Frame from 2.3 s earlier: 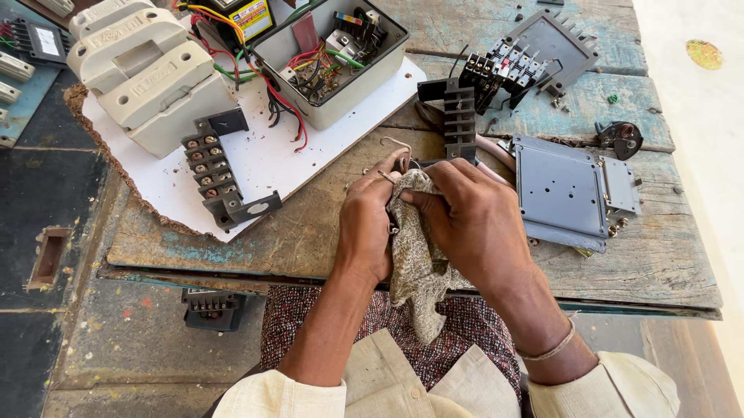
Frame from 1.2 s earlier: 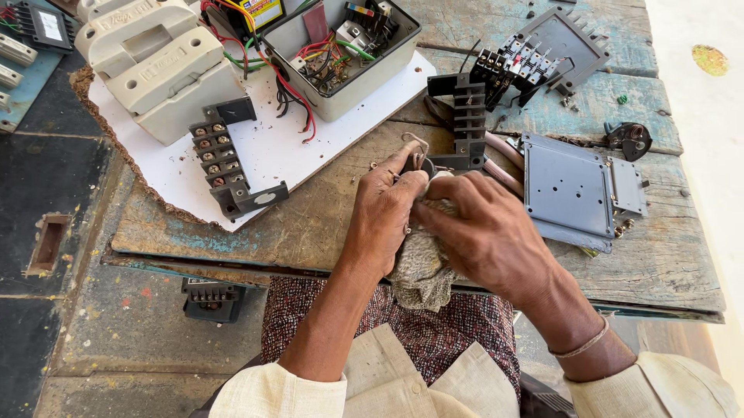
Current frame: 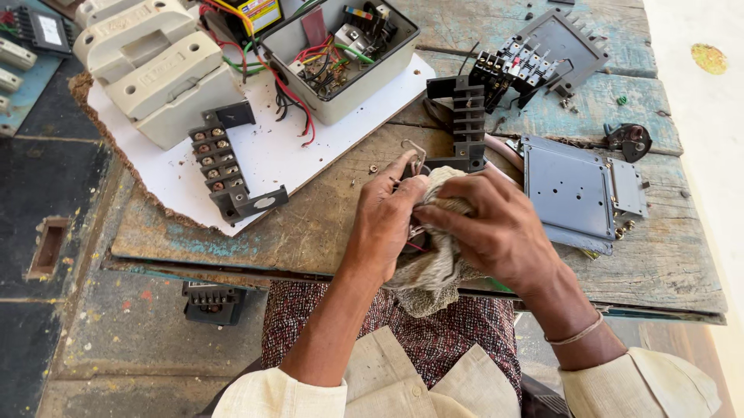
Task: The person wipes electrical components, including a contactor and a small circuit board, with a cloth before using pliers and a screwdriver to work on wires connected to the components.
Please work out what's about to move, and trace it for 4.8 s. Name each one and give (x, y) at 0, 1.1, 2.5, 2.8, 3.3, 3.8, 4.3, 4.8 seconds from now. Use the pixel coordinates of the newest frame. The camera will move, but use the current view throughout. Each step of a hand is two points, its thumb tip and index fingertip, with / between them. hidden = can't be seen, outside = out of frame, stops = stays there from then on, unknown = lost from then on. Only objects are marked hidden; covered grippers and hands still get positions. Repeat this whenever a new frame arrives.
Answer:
beige woven cloth: (432, 255) (431, 252) (443, 243) (456, 214) (470, 255) (456, 269) (472, 266) (454, 264)
black three-coil assembly with wires and small circuit board: (416, 209) (407, 203) (406, 206) (397, 206) (403, 206) (417, 214) (422, 214) (416, 215)
left hand: (422, 180)/(417, 152) (395, 189)/(415, 152) (382, 200)/(410, 151) (378, 198)/(408, 152) (382, 194)/(412, 154) (408, 184)/(417, 153) (411, 167)/(426, 154) (405, 176)/(426, 157)
right hand: (434, 224)/(419, 212) (426, 224)/(418, 200) (431, 233)/(436, 216) (416, 244)/(419, 219) (491, 224)/(496, 205) (450, 207)/(448, 194) (469, 216)/(459, 195) (450, 211)/(457, 198)

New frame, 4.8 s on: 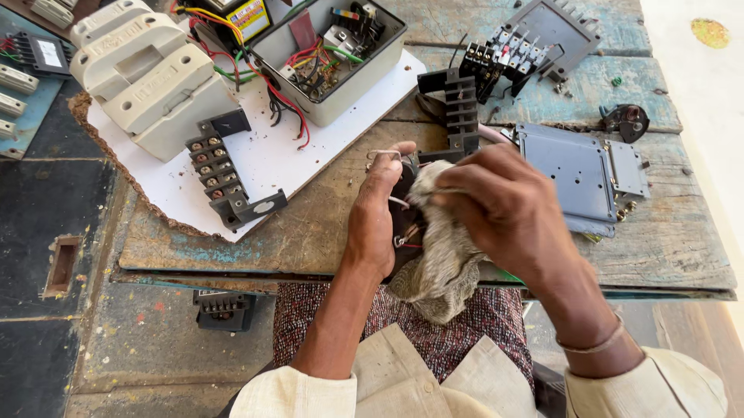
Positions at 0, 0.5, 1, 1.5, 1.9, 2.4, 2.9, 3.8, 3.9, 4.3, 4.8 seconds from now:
beige woven cloth: (442, 255) (436, 260) (498, 208) (415, 250) (505, 206) (532, 205) stops
black three-coil assembly with wires and small circuit board: (406, 209) (404, 208) (404, 203) (385, 196) (383, 192) (379, 194) (382, 194) (390, 174) stops
left hand: (392, 171)/(413, 150) (392, 174)/(415, 144) (351, 153)/(404, 148) (357, 159)/(387, 147) (331, 144)/(383, 138) (328, 143)/(386, 136) (339, 141)/(386, 134) (384, 152)/(403, 107) (384, 153)/(400, 108) (379, 149)/(399, 114) (373, 142)/(386, 117)
right hand: (437, 203)/(444, 189) (429, 193)/(430, 182) (551, 155)/(553, 161) (411, 210)/(409, 192) (552, 149)/(561, 141) (421, 222)/(425, 194) (401, 241)/(408, 211) (397, 230)/(407, 204) (396, 230)/(408, 204) (399, 229)/(416, 198) (404, 219)/(416, 204)

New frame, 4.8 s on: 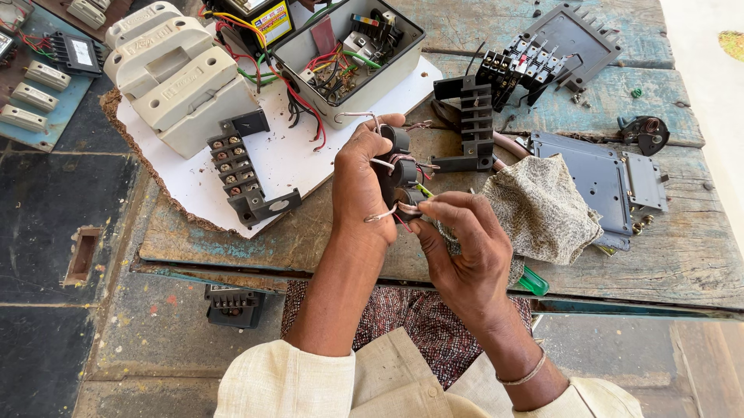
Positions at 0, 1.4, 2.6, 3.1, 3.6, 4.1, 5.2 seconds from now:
beige woven cloth: (539, 211) (495, 228) (419, 268) (407, 268) (409, 268) (406, 272) (430, 275)
black three-coil assembly with wires and small circuit board: (402, 174) (405, 180) (413, 173) (405, 188) (407, 187) (410, 192) (420, 198)
left hand: (384, 144)/(398, 121) (413, 135)/(390, 124) (422, 142)/(405, 126) (407, 139)/(391, 124) (394, 149)/(397, 128) (412, 156)/(410, 128) (424, 169)/(426, 128)
right hand: (412, 221)/(425, 207) (543, 197)/(526, 173) (424, 212)/(421, 191) (438, 222)/(411, 199) (443, 203)/(441, 190) (437, 213)/(427, 194) (449, 204)/(442, 190)

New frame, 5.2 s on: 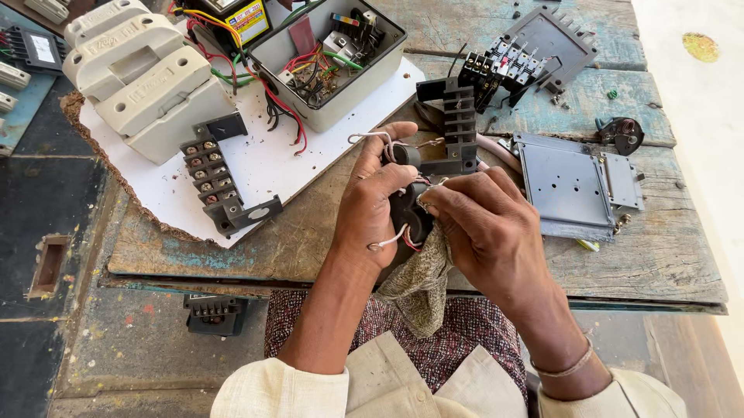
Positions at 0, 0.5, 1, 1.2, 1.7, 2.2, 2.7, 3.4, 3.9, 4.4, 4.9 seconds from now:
beige woven cloth: (418, 279) (413, 279) (411, 281) (429, 277) (406, 279) (411, 267) (409, 283) (406, 287) stops
black three-coil assembly with wires and small circuit board: (407, 200) (400, 194) (397, 193) (396, 187) (394, 186) (378, 189) (389, 201) (391, 205) (396, 211) (395, 211) (383, 203)
left hand: (411, 170)/(412, 128) (411, 174)/(410, 135) (407, 172)/(403, 128) (401, 165)/(397, 125) (394, 161)/(389, 123) (359, 168)/(377, 120) (365, 191)/(392, 123) (368, 193)/(398, 125) (376, 199)/(402, 136) (381, 198)/(399, 137) (362, 191)/(383, 128)
right hand: (437, 205)/(429, 192) (419, 219)/(397, 201) (410, 224)/(406, 208) (450, 219)/(440, 205) (438, 221)/(429, 208) (458, 211)/(460, 193) (412, 222)/(408, 210) (413, 217)/(436, 214) (417, 219)/(453, 212) (415, 212)/(454, 204) (416, 222)/(428, 217)

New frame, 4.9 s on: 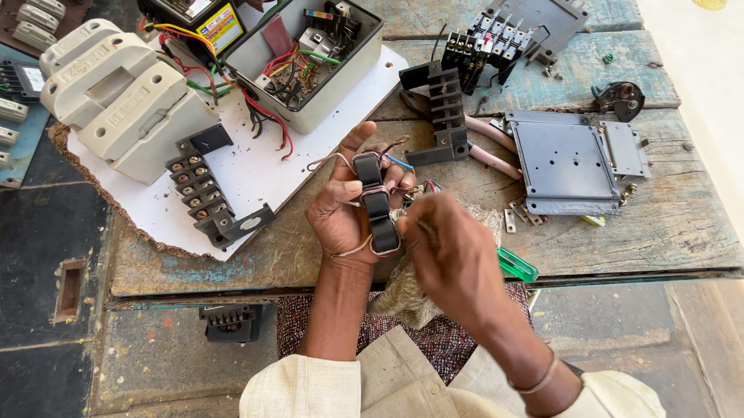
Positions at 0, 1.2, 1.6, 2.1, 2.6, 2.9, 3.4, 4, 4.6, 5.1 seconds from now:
beige woven cloth: (407, 288) (412, 287) (411, 280) (412, 282) (410, 288) (418, 282) stops
black three-coil assembly with wires and small circuit board: (375, 203) (392, 195) (393, 196) (398, 199) (399, 193) (402, 200) (396, 198) (394, 196) (393, 205) (396, 205)
left hand: (353, 194)/(369, 126) (387, 179)/(380, 128) (381, 176)/(375, 133) (390, 177)/(378, 132) (400, 177)/(384, 130) (396, 178)/(379, 129) (385, 178)/(374, 126) (380, 177)/(379, 122) (387, 185)/(383, 130) (385, 187)/(383, 129)
right hand: (412, 219)/(423, 214) (400, 231)/(388, 208) (426, 238)/(423, 219) (418, 205)/(424, 181) (402, 222)/(418, 216) (413, 212)/(421, 201) (426, 205)/(417, 195) (411, 214)/(417, 201) (405, 215)/(405, 205) (422, 222)/(410, 202)

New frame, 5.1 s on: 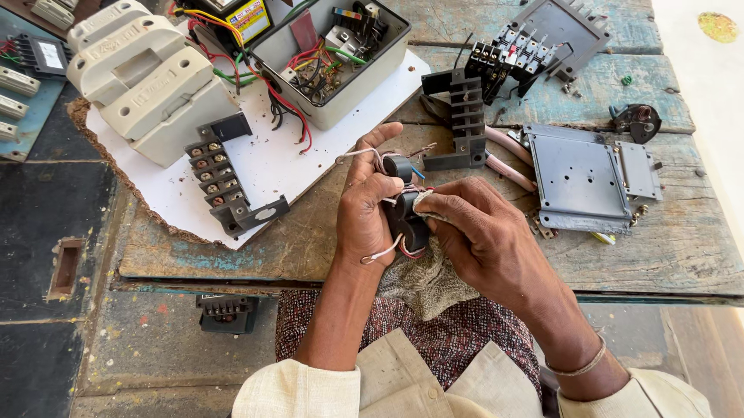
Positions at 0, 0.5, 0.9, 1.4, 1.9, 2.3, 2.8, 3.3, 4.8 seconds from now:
beige woven cloth: (428, 281) (430, 281) (428, 279) (425, 281) (450, 278) (451, 290) (451, 285) (444, 282) (625, 177)
black three-coil assembly with wires and small circuit board: (405, 206) (408, 206) (408, 206) (404, 205) (411, 212) (406, 217) (406, 214) (401, 219) (362, 205)
left hand: (396, 186)/(395, 130) (401, 188)/(400, 130) (403, 190)/(400, 132) (404, 194)/(402, 132) (400, 198)/(408, 134) (401, 174)/(410, 136) (391, 159)/(407, 134) (382, 165)/(404, 136) (305, 161)/(357, 114)
right hand: (430, 222)/(421, 202) (440, 224)/(424, 203) (433, 219)/(425, 204) (416, 228)/(404, 222) (440, 192)/(430, 175) (424, 208)/(401, 190) (421, 201)/(410, 190) (411, 177)/(409, 167) (418, 208)/(436, 165)

